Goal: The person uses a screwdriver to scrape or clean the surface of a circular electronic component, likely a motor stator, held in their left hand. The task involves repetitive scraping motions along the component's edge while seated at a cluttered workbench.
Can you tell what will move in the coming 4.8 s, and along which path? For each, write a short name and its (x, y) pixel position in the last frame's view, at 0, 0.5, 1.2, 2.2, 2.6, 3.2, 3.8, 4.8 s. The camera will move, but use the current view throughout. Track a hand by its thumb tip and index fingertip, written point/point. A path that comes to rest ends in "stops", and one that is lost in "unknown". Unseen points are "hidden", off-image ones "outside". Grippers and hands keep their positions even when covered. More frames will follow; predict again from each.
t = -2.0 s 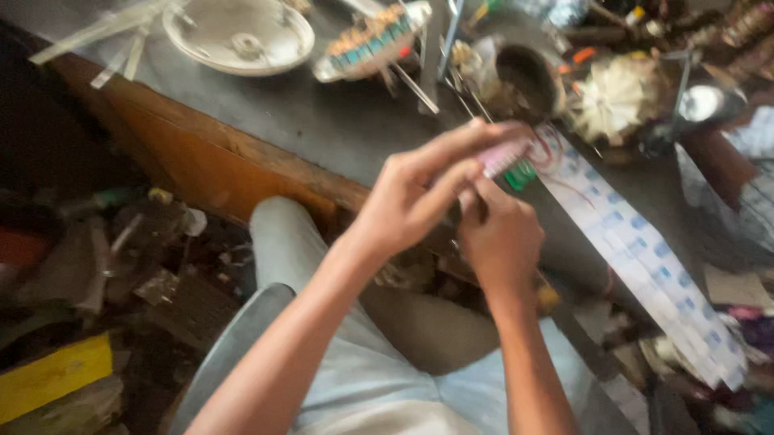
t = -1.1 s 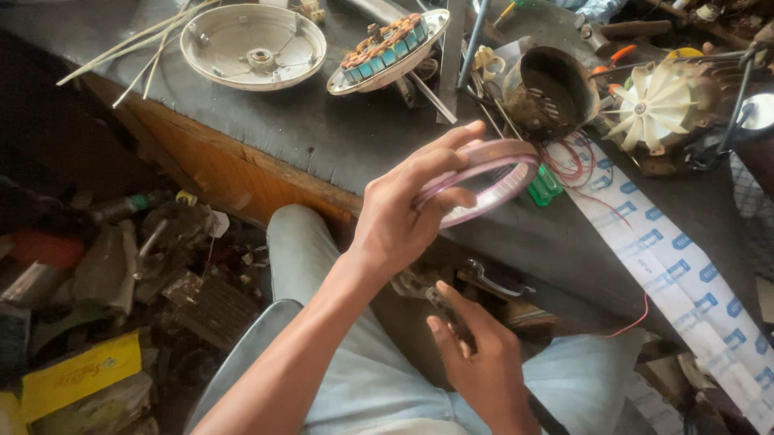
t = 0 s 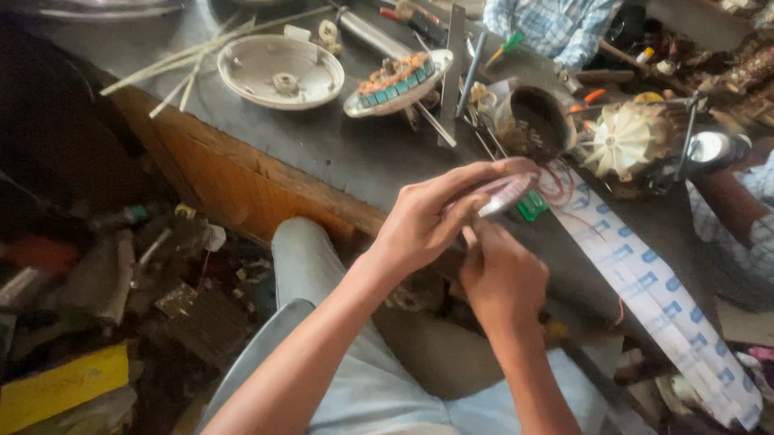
long dark metal scraping tool: (583, 365) (578, 354) (568, 349) (564, 360) (559, 366) (562, 359) (552, 356) (568, 361)
left hand: (483, 200)/(492, 165) (497, 195)/(502, 154) (487, 182)/(496, 149) (484, 185)/(500, 153) (480, 185)/(498, 154) (488, 186)/(498, 160) (478, 179)/(498, 150) (482, 185)/(498, 154)
right hand: (474, 235)/(473, 224) (475, 235)/(469, 221) (468, 226)/(465, 217) (468, 233)/(464, 222) (468, 239)/(466, 216) (473, 229)/(470, 209) (465, 222)/(462, 201) (469, 235)/(465, 207)

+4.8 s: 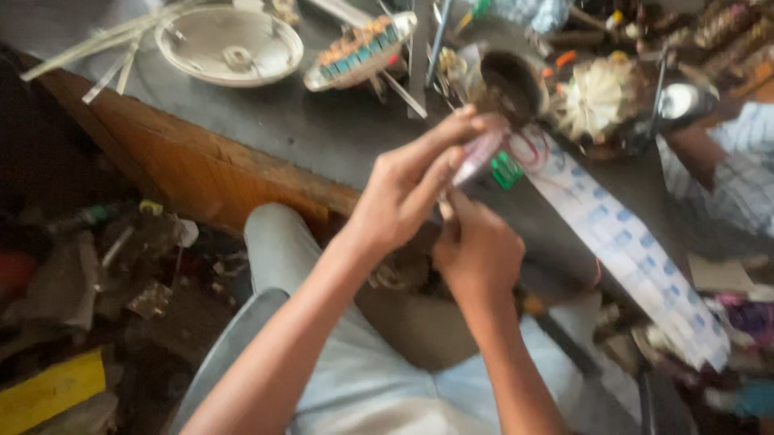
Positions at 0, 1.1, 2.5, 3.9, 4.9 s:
left hand: (459, 155)/(475, 119) (456, 155)/(471, 125) (443, 150)/(463, 121) (447, 157)/(465, 133) (460, 170)/(474, 141)
right hand: (448, 210)/(443, 180) (446, 207)/(439, 188) (447, 216)/(440, 189) (443, 211)/(437, 201) (444, 205)/(442, 198)

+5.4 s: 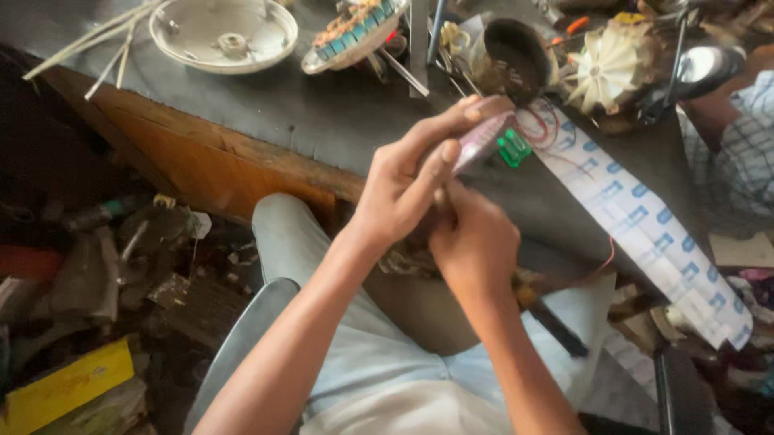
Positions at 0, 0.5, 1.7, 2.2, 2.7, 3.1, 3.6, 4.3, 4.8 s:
pinkish metal rotor ring: (475, 135) (478, 138) (439, 154) (477, 136) (478, 129) (477, 128) (478, 130) stops
long dark metal scraping tool: (547, 319) (553, 315) (500, 336) (550, 328) (574, 308) (575, 312) (574, 317) (571, 304) (572, 309)
left hand: (452, 147)/(470, 121) (446, 150)/(465, 119) (427, 155)/(420, 111) (449, 157)/(467, 128) (457, 160)/(480, 130) (458, 155)/(479, 127) (459, 153)/(482, 129) (458, 149)/(476, 121) (463, 146)/(482, 123)
right hand: (439, 198)/(437, 187) (442, 195)/(435, 180) (413, 280)/(411, 251) (473, 222)/(489, 197) (461, 182)/(469, 178) (464, 184)/(469, 169) (466, 182)/(471, 178) (451, 187)/(452, 176) (455, 191)/(459, 188)

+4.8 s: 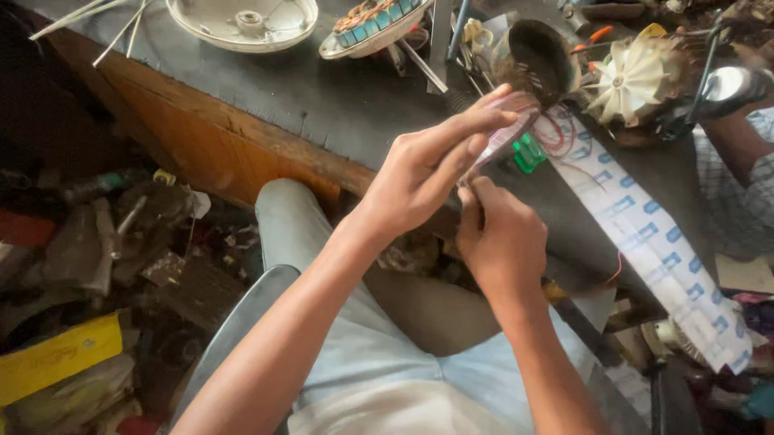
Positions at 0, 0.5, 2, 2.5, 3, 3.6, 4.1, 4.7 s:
pinkish metal rotor ring: (502, 134) (505, 127) (504, 135) (498, 131) (505, 125) (500, 116) (506, 119) (502, 123)
long dark metal scraping tool: (576, 319) (564, 317) (567, 319) (557, 324) (555, 312) (561, 303) (565, 323) (566, 328)
left hand: (481, 144)/(502, 123) (485, 148)/(508, 124) (484, 151)/(510, 123) (470, 136)/(493, 111) (480, 146)/(504, 121) (473, 134)/(495, 110) (487, 142)/(517, 111) (483, 133)/(512, 107)
right hand: (465, 190)/(469, 188) (463, 184)/(465, 162) (461, 188)/(462, 177) (462, 182)/(461, 160) (461, 175)/(462, 170) (459, 163)/(467, 161) (464, 175)/(468, 157) (468, 179)/(470, 175)

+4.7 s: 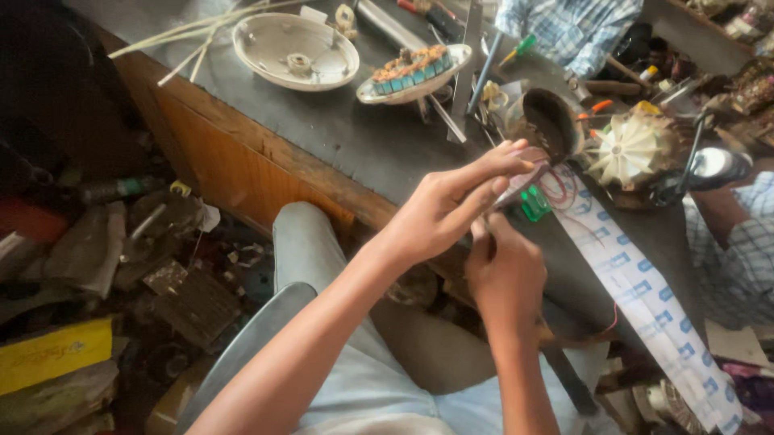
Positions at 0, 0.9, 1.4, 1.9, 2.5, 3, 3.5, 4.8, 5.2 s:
pinkish metal rotor ring: (515, 179) (516, 170) (487, 176) (493, 197) (507, 194) (510, 198) (512, 195) (512, 196) (498, 196)
long dark metal scraping tool: (561, 366) (571, 372) (507, 397) (497, 383) (543, 360) (557, 356) (572, 351) (566, 360) (566, 367)
left hand: (499, 186)/(524, 167) (521, 161)/(538, 144) (477, 185)/(485, 167) (497, 212)/(503, 182) (497, 199)/(520, 186) (499, 195)/(522, 183) (501, 190)/(527, 173) (495, 192)/(517, 180) (484, 179)/(507, 164)
right hand: (478, 223)/(481, 219) (481, 231)/(486, 216) (432, 310)/(438, 287) (409, 315)/(411, 294) (466, 242)/(472, 233) (469, 231)/(473, 232) (473, 228)/(476, 223) stops

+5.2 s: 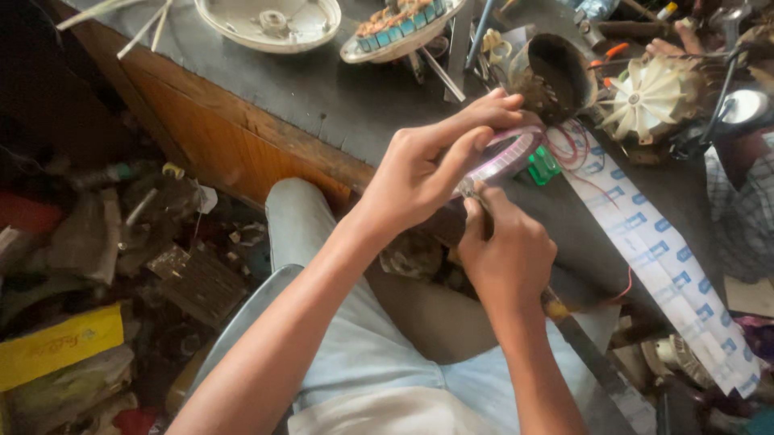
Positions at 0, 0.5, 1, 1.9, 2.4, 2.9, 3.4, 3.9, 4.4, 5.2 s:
pinkish metal rotor ring: (499, 153) (507, 148) (504, 148) (508, 153) (506, 154) (506, 176) (504, 172) (515, 158) (517, 163) (514, 157)
long dark metal scraping tool: (578, 341) (568, 328) (579, 328) (567, 343) (572, 356) (425, 287) (574, 364) (567, 359) (566, 352) (550, 363)
left hand: (483, 134)/(509, 115) (490, 133)/(513, 120) (492, 129)/(512, 113) (497, 140)/(526, 115) (493, 149)/(519, 121) (483, 175)/(510, 137) (485, 161)/(496, 144) (501, 156)/(508, 132) (498, 149)/(522, 125) (491, 152)/(510, 124)
right hand: (471, 198)/(476, 190) (467, 189)/(470, 180) (465, 193)/(472, 180) (469, 201)/(471, 192) (494, 210)/(507, 194) (421, 290)/(427, 277) (483, 214)/(488, 219) (469, 208)/(477, 219) (470, 190)/(479, 200) (466, 196)/(474, 207)

